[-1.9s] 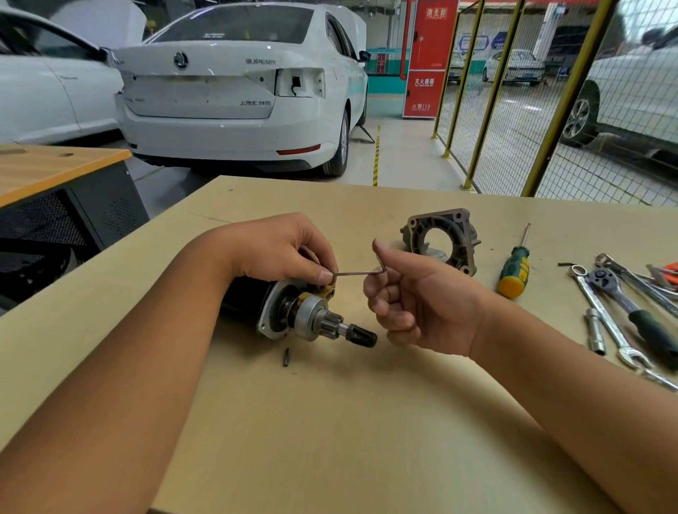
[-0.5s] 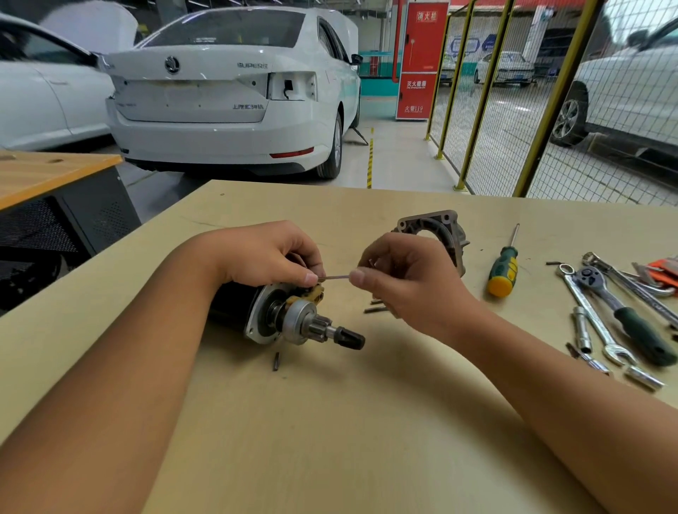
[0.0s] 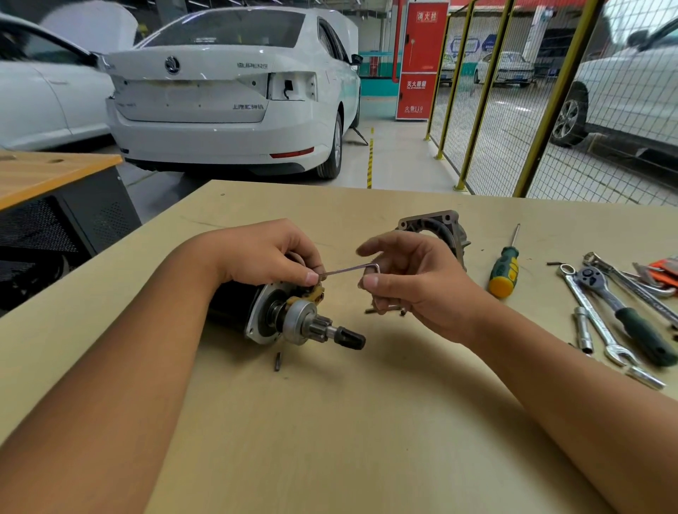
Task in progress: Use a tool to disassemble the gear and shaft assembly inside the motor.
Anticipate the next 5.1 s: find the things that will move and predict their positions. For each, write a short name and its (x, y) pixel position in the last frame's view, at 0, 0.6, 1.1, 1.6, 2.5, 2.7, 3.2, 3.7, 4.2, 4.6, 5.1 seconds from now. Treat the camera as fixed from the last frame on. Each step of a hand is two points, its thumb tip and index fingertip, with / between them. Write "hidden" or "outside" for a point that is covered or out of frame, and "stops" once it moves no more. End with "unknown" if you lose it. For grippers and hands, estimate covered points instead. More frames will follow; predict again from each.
small silver hex key: (354, 268) (350, 274) (348, 277) (342, 280) (341, 281) (336, 287) (332, 285) (349, 289) (350, 292) (349, 278) (352, 282)
left hand: (314, 277)/(323, 282) (315, 277)/(321, 282) (315, 278)/(321, 283) (308, 270)/(318, 276) (307, 275)/(315, 280) (301, 264)/(318, 268) (298, 265)/(318, 269) (328, 289)/(330, 295) (324, 288)/(328, 293) (325, 281)/(329, 287) (321, 282)/(327, 286)
right hand: (364, 285)/(357, 263) (364, 268)/(368, 279) (364, 263)/(361, 271) (362, 257)/(350, 280) (353, 284)/(346, 280) (351, 287)/(344, 292) (341, 285)/(345, 291) (332, 291)/(331, 280) (358, 301)/(346, 293) (353, 261)/(383, 299) (363, 264)/(367, 296)

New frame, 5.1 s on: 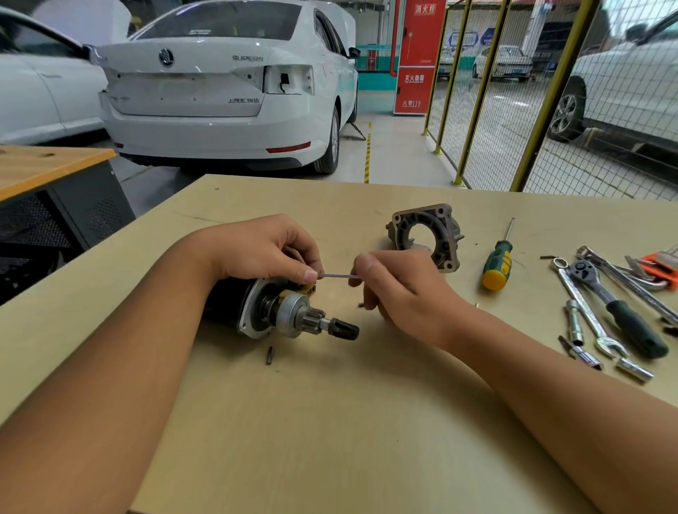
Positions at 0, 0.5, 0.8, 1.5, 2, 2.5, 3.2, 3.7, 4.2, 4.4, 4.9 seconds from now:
small silver hex key: (344, 276) (343, 269) (341, 262) (341, 277) (346, 268) (340, 261) (334, 279) (323, 288) (323, 287) (325, 288) (320, 286)
left hand: (314, 276)/(320, 279) (313, 275)/(317, 278) (314, 272)/(317, 275) (310, 271)/(320, 277) (309, 269)/(319, 274) (308, 269)/(315, 275) (277, 248)/(282, 255) (294, 254)/(292, 264) (305, 256)/(296, 266) (304, 265)/(297, 267) (294, 268)/(307, 270)
right hand: (354, 257)/(360, 290) (353, 278)/(349, 283) (356, 247)/(348, 285) (357, 275)/(352, 260) (365, 239)/(357, 286) (357, 262)/(356, 272) (353, 281)/(349, 273) (333, 290)/(334, 298) (332, 289)/(334, 293) (327, 293)/(338, 297) (325, 283)/(326, 299)

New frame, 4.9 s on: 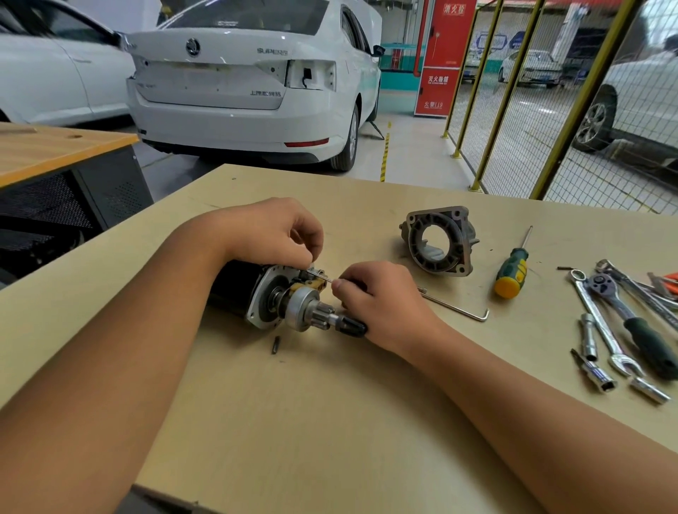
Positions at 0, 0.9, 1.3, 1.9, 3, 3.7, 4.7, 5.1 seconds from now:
left hand: (305, 261)/(318, 264) (300, 273)/(315, 273) (301, 271)/(308, 275) (301, 272)/(316, 272) stops
right hand: (335, 278)/(335, 294) (332, 274)/(336, 285) (331, 275)/(335, 279) (326, 274)/(335, 278) (328, 271)/(342, 285) (329, 277)/(341, 278) (336, 278)/(343, 273) (344, 276)/(350, 274)

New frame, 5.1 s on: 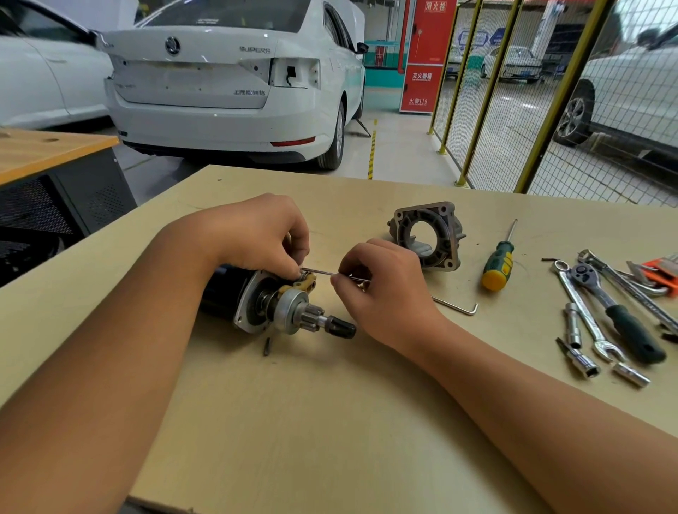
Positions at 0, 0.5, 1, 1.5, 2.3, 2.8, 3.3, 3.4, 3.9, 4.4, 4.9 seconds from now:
small silver hex key: (332, 274) (333, 274) (329, 271) (321, 274) (327, 277) (311, 271) (324, 280) (327, 279) (313, 247) (299, 257) (304, 260)
left hand: (298, 273)/(306, 271) (294, 268)/(299, 274) (296, 271)/(298, 273) (298, 271)/(299, 270) (302, 272)/(298, 271) (295, 255)/(304, 257) (304, 257)/(309, 264) (303, 254)/(309, 265) (288, 268)/(304, 266) stops
right hand: (333, 275)/(339, 272) (336, 273)/(340, 273) (328, 267)/(335, 270) (328, 267)/(329, 280) (324, 281)/(326, 281) (316, 262)/(324, 271) (325, 280)/(330, 283) (332, 277)/(332, 280) (312, 253)/(321, 259) (296, 271)/(301, 276) (294, 273)/(298, 279)

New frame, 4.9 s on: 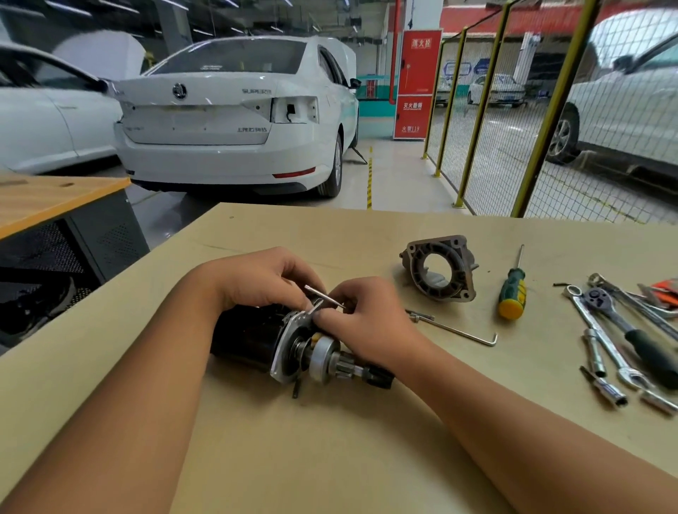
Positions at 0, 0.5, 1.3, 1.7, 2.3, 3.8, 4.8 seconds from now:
black starter motor with gear shaft: (289, 343) (291, 345) (307, 329) (304, 332) stops
small silver hex key: (326, 298) (317, 310) (327, 293) (322, 292) (335, 295) (362, 278) (342, 293)
left hand: (307, 308)/(327, 301) (307, 307)/(328, 299) (324, 284)/(314, 281) (312, 294)/(320, 287) (309, 294)/(315, 287) (315, 293)/(327, 275) (315, 295)/(328, 298)
right hand: (317, 310)/(320, 316) (322, 306)/(321, 312) (337, 295)/(343, 304) (337, 297)/(334, 299) (329, 304)/(331, 301) (348, 284)/(360, 298) (323, 290)/(328, 289)

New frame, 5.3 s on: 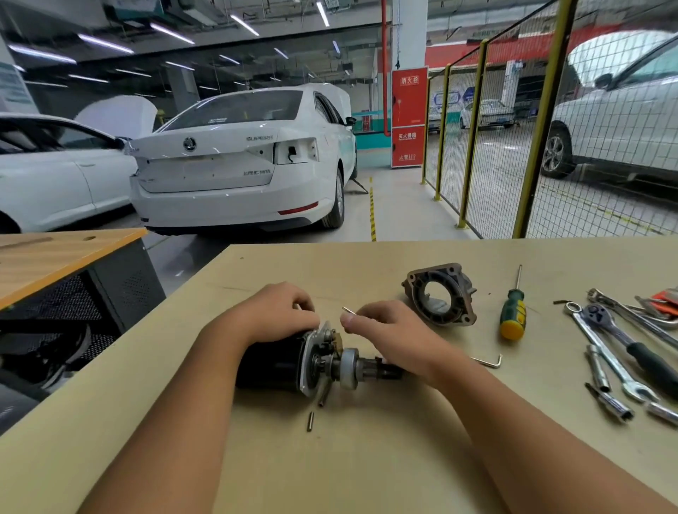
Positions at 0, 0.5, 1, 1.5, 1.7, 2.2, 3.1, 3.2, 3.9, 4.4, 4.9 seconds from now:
black starter motor with gear shaft: (307, 361) (302, 355) (305, 349) (305, 351) (304, 345) (303, 345) (314, 340) (317, 339) (307, 324) (277, 299) (258, 302)
small silver hex key: (352, 313) (365, 343) (368, 334) (370, 331) (370, 330) (339, 322) (350, 312) (352, 308) (345, 264) (330, 275) (318, 284)
left hand: (315, 322)/(317, 326) (303, 317)/(311, 315) (310, 304)/(310, 305) (316, 306)/(305, 308) (327, 377)/(323, 314) (312, 374)/(321, 324) (333, 371)/(337, 310) (340, 368)/(341, 302) (345, 322)/(327, 285) (286, 268)/(276, 257) (246, 255)/(252, 255)
right hand: (340, 314)/(346, 331) (339, 384)/(370, 362) (352, 370)/(387, 354) (351, 359)/(384, 353) (350, 357)/(376, 347) (331, 372)/(337, 320) (345, 359)/(363, 335) (347, 356)/(369, 335) (321, 330)/(344, 295) (294, 210)/(311, 239) (291, 304)/(291, 292)

